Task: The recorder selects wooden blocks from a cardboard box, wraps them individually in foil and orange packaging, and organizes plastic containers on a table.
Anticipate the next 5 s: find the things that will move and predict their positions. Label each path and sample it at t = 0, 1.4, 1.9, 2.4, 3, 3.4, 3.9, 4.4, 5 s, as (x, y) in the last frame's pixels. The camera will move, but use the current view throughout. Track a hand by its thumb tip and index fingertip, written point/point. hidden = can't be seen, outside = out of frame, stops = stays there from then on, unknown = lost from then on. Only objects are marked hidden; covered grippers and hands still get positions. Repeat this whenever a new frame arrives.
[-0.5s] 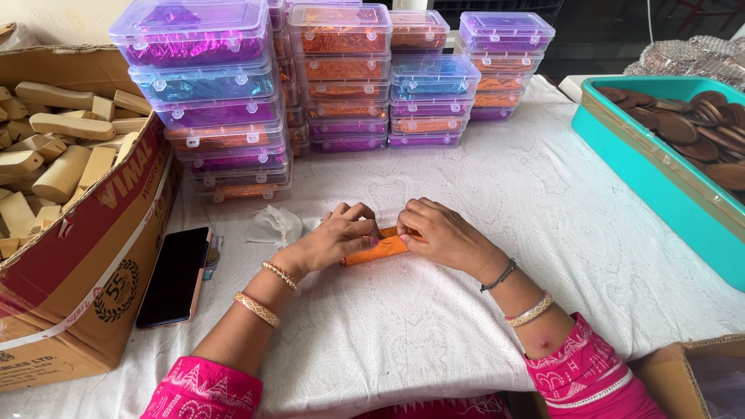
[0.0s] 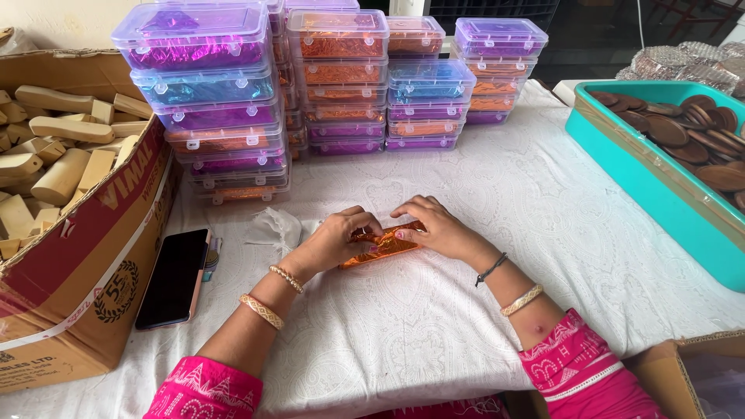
orange foil-wrapped block: (383, 243) (388, 238) (392, 231) (391, 228) (392, 228) (391, 230) (388, 195) (385, 176) (396, 181)
left hand: (373, 249)/(378, 237) (365, 246)/(371, 226) (382, 244)/(368, 210) (382, 226)/(357, 210) (378, 223)/(355, 224) (375, 225)/(354, 191) (370, 210)/(368, 192) (364, 191)/(376, 184) (362, 202)/(372, 183)
right hand: (397, 236)/(394, 217) (431, 231)/(418, 222) (406, 252)/(394, 223) (407, 247)/(399, 221) (405, 246)/(400, 226) (410, 254)/(399, 228) (411, 206)/(397, 186) (411, 184)/(394, 177) (416, 187)/(408, 164)

